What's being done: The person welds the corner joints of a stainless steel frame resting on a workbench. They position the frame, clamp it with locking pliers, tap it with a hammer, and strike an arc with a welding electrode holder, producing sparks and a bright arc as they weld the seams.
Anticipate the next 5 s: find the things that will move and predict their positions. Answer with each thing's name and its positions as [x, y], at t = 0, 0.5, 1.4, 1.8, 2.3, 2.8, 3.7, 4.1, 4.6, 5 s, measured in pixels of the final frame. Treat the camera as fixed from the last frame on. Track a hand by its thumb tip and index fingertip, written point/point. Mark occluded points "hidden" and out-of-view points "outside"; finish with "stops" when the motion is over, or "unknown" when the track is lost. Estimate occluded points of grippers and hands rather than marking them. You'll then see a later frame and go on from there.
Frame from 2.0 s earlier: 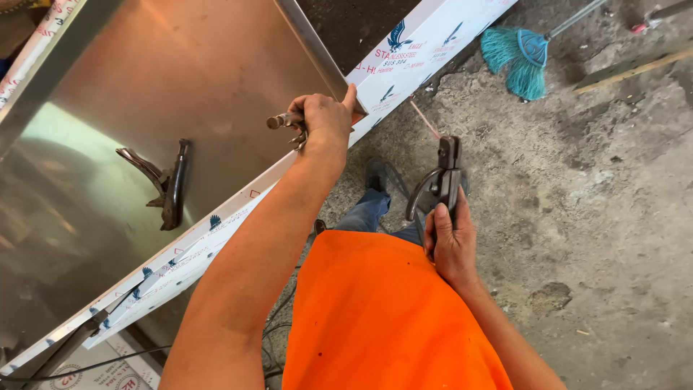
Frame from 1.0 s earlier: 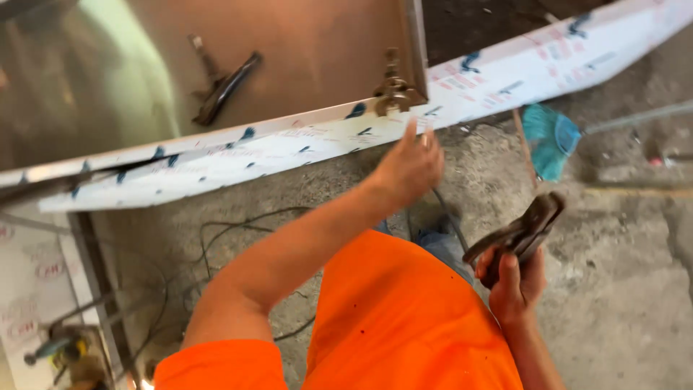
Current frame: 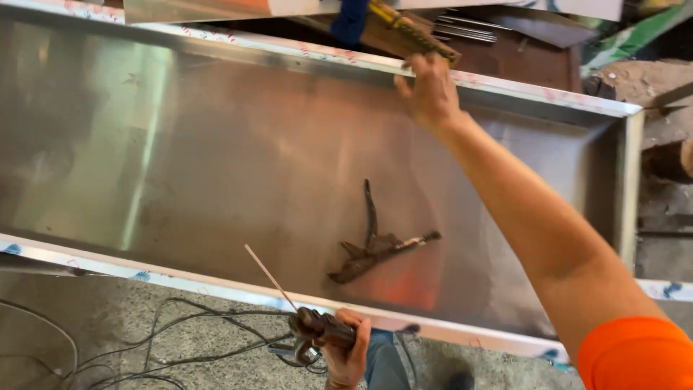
black welding electrode holder with rod: [327, 329] [330, 321] [306, 310] [314, 293] [544, 304] [553, 294] [562, 301] [563, 300] [558, 296] [547, 294]
hammer with worn yellow handle: [409, 29] [409, 29] [417, 48] [506, 378] outside outside outside outside outside outside
dark blue cloth: [351, 19] [410, 10] [464, 254] stops
left hand: [366, 323]/[359, 329] [368, 315]/[360, 324] [358, 311]/[352, 318] [363, 302]/[362, 308] [566, 341]/[564, 337] [561, 334]/[559, 329] [567, 337]/[565, 339] [569, 339]/[569, 336] [565, 337]/[564, 332] [560, 339]/[559, 330]
right hand: [398, 79]/[407, 64] outside/[446, 3] [430, 94]/[439, 109] [502, 383]/[516, 382] outside outside outside outside [611, 382]/outside outside

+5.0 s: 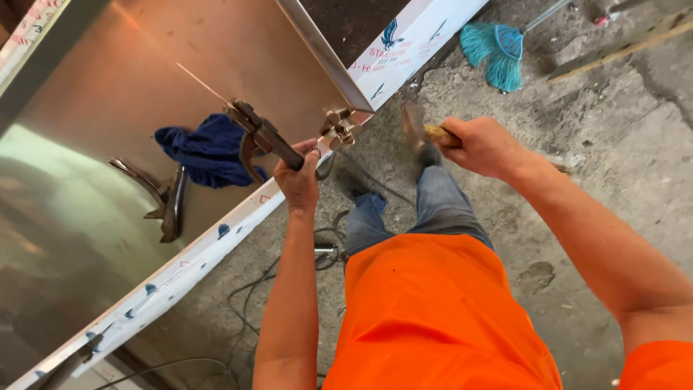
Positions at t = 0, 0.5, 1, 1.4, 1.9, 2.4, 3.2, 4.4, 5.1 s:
black welding electrode holder with rod: [263, 134] [254, 138] [254, 139] [256, 137] [257, 133] [259, 132] [268, 134] [261, 150] [412, 256]
hammer with worn yellow handle: [460, 139] [460, 97] [463, 73] [469, 81] [468, 66] [465, 58] [363, 30] [319, 61] [319, 61]
left hand: [312, 153]/[311, 146] [309, 147]/[310, 147] [306, 149]/[309, 150] [309, 147]/[312, 149] [311, 146]/[313, 150] [311, 146]/[312, 152] [312, 147]/[311, 147] [319, 150]/[319, 146] [433, 233]/[417, 238]
right hand: [438, 148]/[449, 136] [437, 138]/[427, 130] [439, 125]/[421, 118] [441, 131]/[421, 124] [443, 123]/[420, 116] [442, 118]/[424, 113] [366, 54]/[349, 22] [493, 51]/[490, 51] [465, 269]/[421, 243]

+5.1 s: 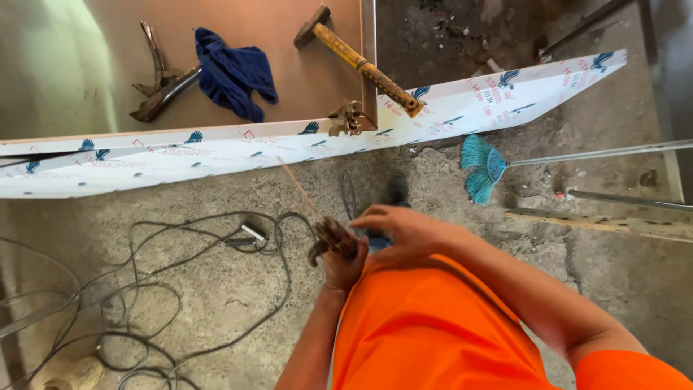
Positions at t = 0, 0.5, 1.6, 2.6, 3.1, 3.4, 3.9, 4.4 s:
black welding electrode holder with rod: [337, 238] [430, 200] outside outside outside outside outside outside
left hand: [364, 229]/[349, 227] [425, 217]/[424, 200] [286, 115]/[302, 125] [287, 119]/[305, 132] [294, 110]/[293, 138] outside outside outside
right hand: [372, 259]/[352, 223] [419, 236]/[420, 221] [503, 20]/[498, 17] outside outside outside outside outside

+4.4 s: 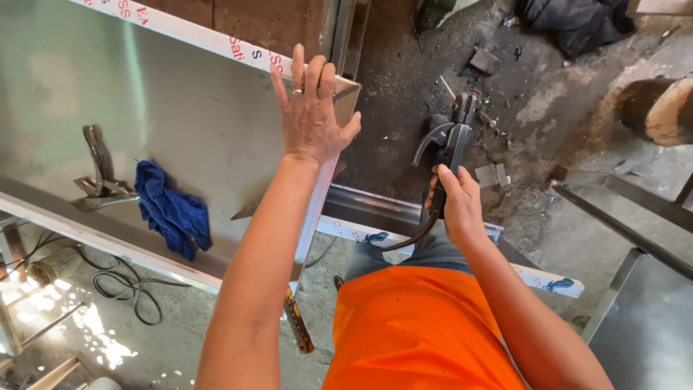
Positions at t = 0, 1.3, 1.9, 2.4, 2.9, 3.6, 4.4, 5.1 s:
black welding electrode holder with rod: [454, 152] [440, 171] [446, 148] [463, 162] [460, 170] [467, 180] [493, 183] [501, 184]
silver wide-jaw locking pliers: [260, 317] [260, 317] [259, 315] [268, 305] [238, 307] [193, 200] [266, 116] [280, 50]
left hand: [356, 115]/[330, 62] outside/[233, 386] [223, 351]/[244, 364] [267, 318]/[261, 311] [240, 327]/[236, 345] [146, 222]/[196, 233] [231, 172]/[237, 123] [269, 73]/[276, 55]
right hand: [442, 170]/[433, 174] [431, 180]/[427, 187] [442, 156]/[435, 165] [456, 166]/[449, 175] [452, 177]/[445, 185] [460, 187]/[453, 195] [481, 193]/[470, 198] [491, 193]/[479, 200]

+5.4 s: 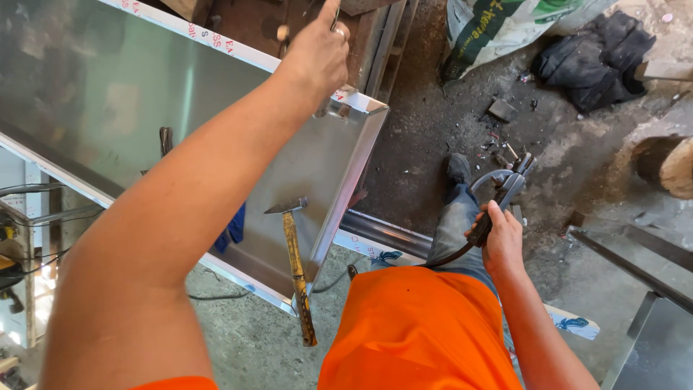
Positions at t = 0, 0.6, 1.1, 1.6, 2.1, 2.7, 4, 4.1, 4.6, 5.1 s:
black welding electrode holder with rod: [504, 195] [507, 198] [498, 188] [463, 171] [439, 153] [446, 157] [464, 143] [460, 167] [451, 168] [449, 166]
silver wide-jaw locking pliers: [325, 70] [319, 86] [318, 87] [311, 92] [306, 103] [303, 113] [300, 119] stops
left hand: [316, 76]/[320, 66] [327, 88]/[324, 67] [314, 94]/[312, 92] [334, 116]/[323, 95] [377, 137]/[338, 76] [377, 134]/[344, 82] stops
right hand: [494, 204]/[483, 209] [496, 204]/[485, 210] [487, 198]/[477, 203] [452, 184]/[446, 190] [432, 172]/[426, 180] [444, 177]/[434, 181] [463, 162]/[454, 161] [464, 181]/[453, 179] [457, 184]/[444, 182] [456, 182]/[442, 178]

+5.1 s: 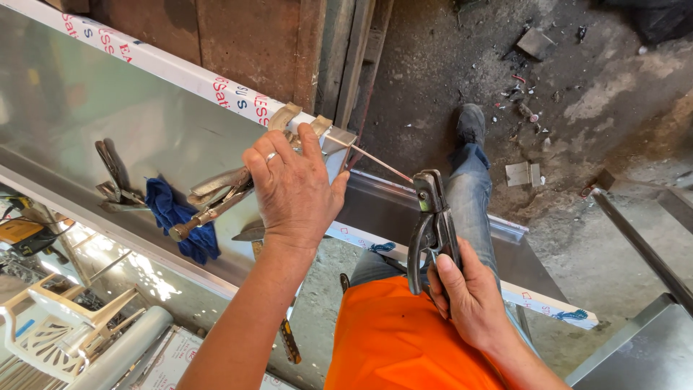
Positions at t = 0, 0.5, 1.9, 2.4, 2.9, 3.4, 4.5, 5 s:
black welding electrode holder with rod: [437, 227] [437, 226] [443, 227] [440, 226] [438, 227] [440, 226] [448, 225] [460, 236]
silver wide-jaw locking pliers: [231, 191] [229, 191] [231, 193] [230, 190] [230, 192] [230, 191] [230, 190] [239, 176]
left hand: [341, 173]/[294, 124] [340, 174]/[293, 125] [327, 172]/[293, 129] [340, 175]/[294, 126] [323, 170]/[292, 128] [341, 173]/[297, 126] stops
right hand: [443, 258]/[428, 239] [443, 257]/[428, 241] [449, 257]/[433, 252] [446, 256]/[431, 253] [445, 257]/[429, 250] [446, 255]/[431, 251] [450, 254]/[436, 250] [458, 266]/[445, 264]

